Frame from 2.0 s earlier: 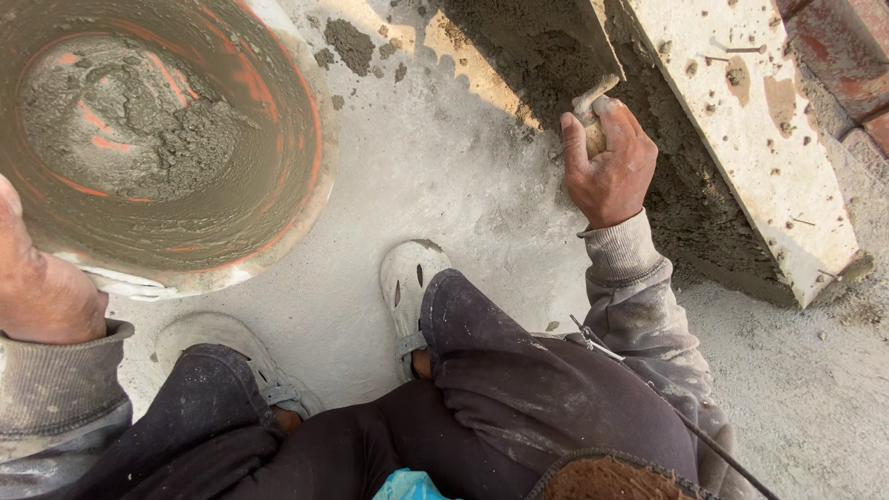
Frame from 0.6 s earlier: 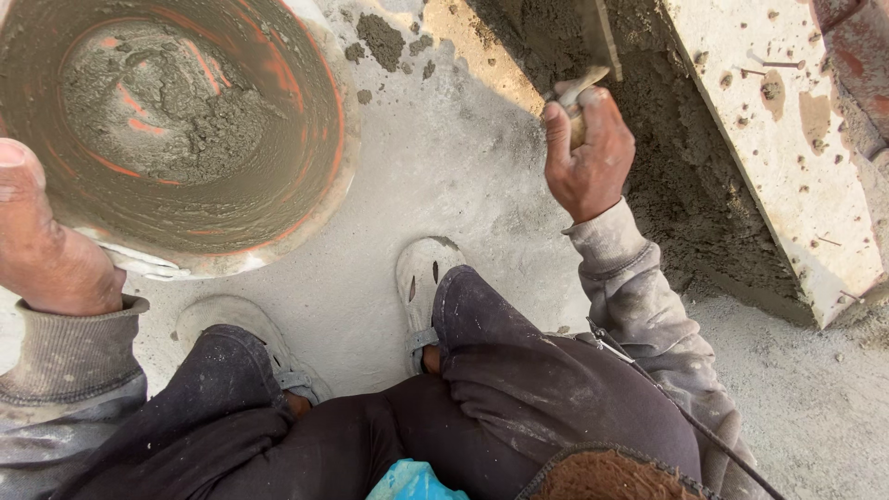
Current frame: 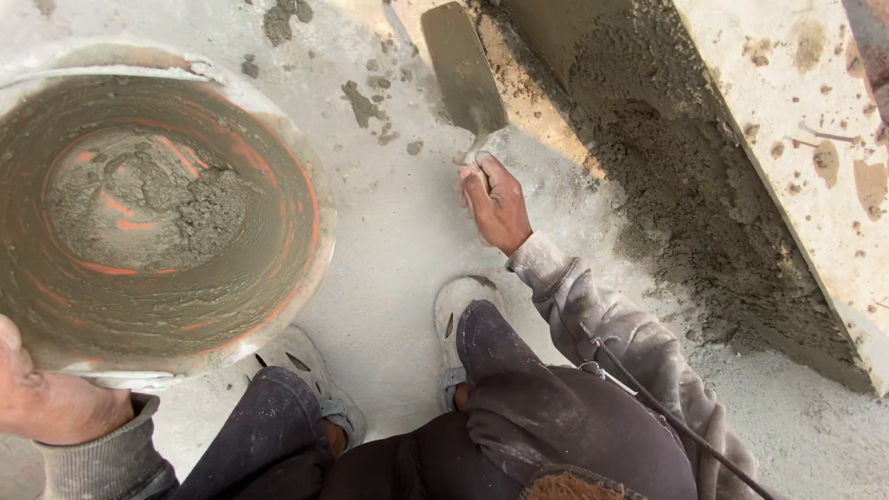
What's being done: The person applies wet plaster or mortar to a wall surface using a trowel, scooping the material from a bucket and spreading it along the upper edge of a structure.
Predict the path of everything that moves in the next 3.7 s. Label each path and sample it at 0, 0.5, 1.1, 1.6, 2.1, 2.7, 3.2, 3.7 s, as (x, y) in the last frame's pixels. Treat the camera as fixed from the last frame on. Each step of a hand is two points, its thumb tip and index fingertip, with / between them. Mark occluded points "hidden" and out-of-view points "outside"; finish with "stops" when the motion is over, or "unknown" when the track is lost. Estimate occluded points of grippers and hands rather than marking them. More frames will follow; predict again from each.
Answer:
steel trowel with wooden handle: (469, 100) (289, 24) (418, 64) (332, 56) (387, 155) (503, 124) (493, 67) hidden
mortar-coated orange bucket: (156, 215) (46, 373) (91, 343) (89, 359) (149, 325) (205, 225) (221, 227) (231, 250)
left hand: (26, 342)/(66, 333) outside (9, 389)/(46, 369) (20, 421)/(54, 392) (39, 383)/(71, 350) (79, 322)/(108, 295) (144, 271)/(124, 216) (105, 250)/(84, 205)
right hand: (464, 170)/(456, 164) (305, 50)/(297, 63) (427, 90)/(412, 105) (349, 78)/(336, 98) (409, 175)/(400, 186) (531, 148)/(545, 139) (521, 118)/(542, 108) unknown

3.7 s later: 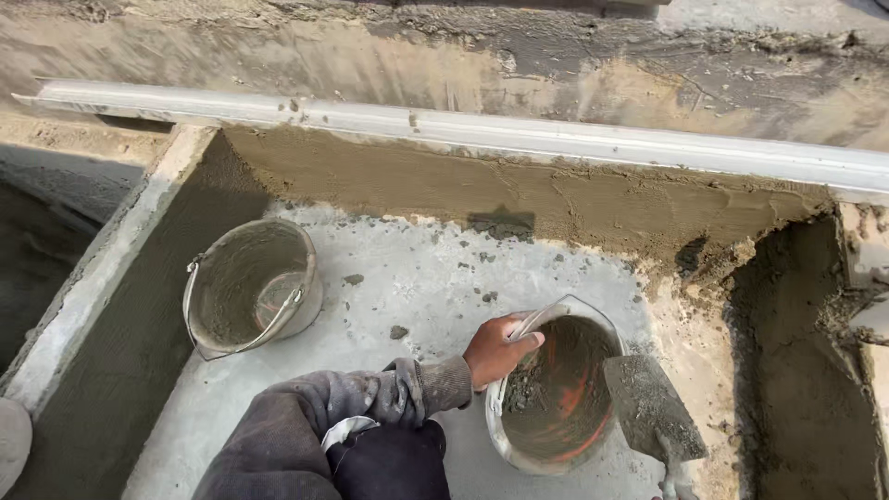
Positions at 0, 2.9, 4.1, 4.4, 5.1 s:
steel trowel with wooden handle: hidden (678, 413) (710, 385) (603, 272) (374, 253)
mortar-coated orange bucket: (556, 389) (570, 382) (538, 319) (425, 254) (379, 242)
white bucket of cement slurry: hidden (270, 351) (429, 350) stops
left hand: (535, 336)/(538, 318) (163, 330)/(144, 371) (371, 257)/(385, 236) (353, 277)/(366, 238) (325, 289)/(317, 223)

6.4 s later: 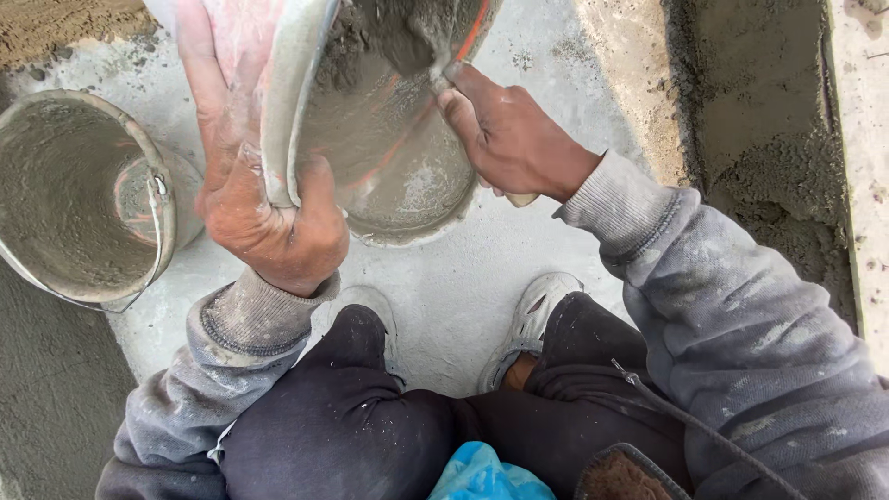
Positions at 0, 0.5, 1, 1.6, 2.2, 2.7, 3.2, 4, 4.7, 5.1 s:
steel trowel with wooden handle: (428, 58) (359, 114) (430, 136) (366, 129) (364, 70) outside (348, 196) (441, 106) (465, 96) (436, 121)
mortar-coated orange bucket: (340, 76) (344, 51) (112, 34) (217, 21) outside outside (79, 51) outside (90, 302) outside
mortar-coated grey bucket with metal handle: (86, 199) (86, 199) (86, 199) (86, 199) (86, 199) (86, 199) (86, 199) (86, 199) (201, 377) (244, 444)
left hand: (286, 166)/(257, 65) (295, 162)/(216, 57) (130, 98)/(40, 54) (255, 161)/(203, 86) (94, 155)/outside (125, 172)/(30, 111) (227, 145)/(172, 91) (55, 288)/(32, 308) (136, 378)/(148, 366) outside
right hand: (447, 97)/(450, 62) (402, 124)/(368, 164) (477, 192)/(483, 153) (373, 119)/(359, 127) (443, 176)/(429, 141) (371, 44)/outside (335, 168)/(316, 196) (480, 195)/(492, 179) (504, 167)/(508, 146) (496, 164)/(509, 128)

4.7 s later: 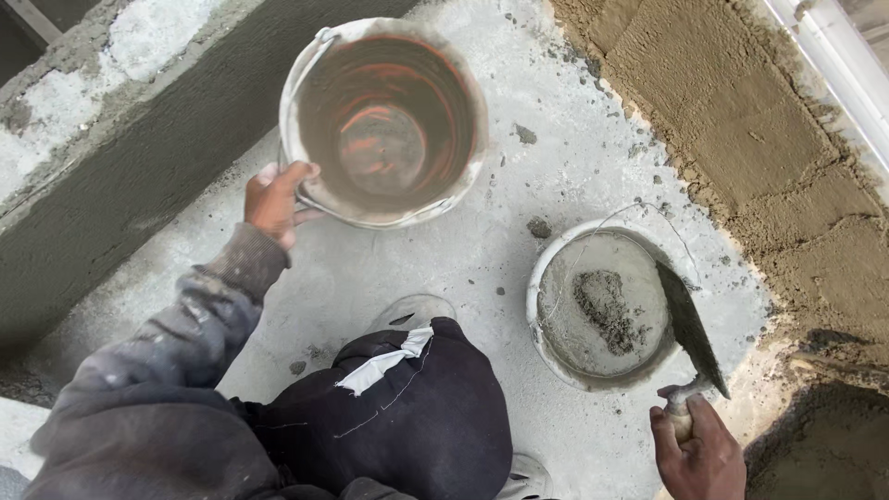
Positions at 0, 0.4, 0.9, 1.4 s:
steel trowel with wooden handle: (690, 354) (664, 342) (681, 351) (714, 339)
mortar-coated orange bucket: (385, 125) (172, 309) (285, 267) hidden
mortar-coated grey bucket with metal handle: (319, 226) (252, 283) (339, 302) hidden
left hand: (304, 175)/(304, 170) (112, 290)/(118, 296) (424, 238)/(415, 211) (592, 222)/(580, 208)
right hand: (657, 413)/(669, 404) (673, 418)/(695, 407) (684, 397)/(701, 398) (704, 373)/(726, 396)

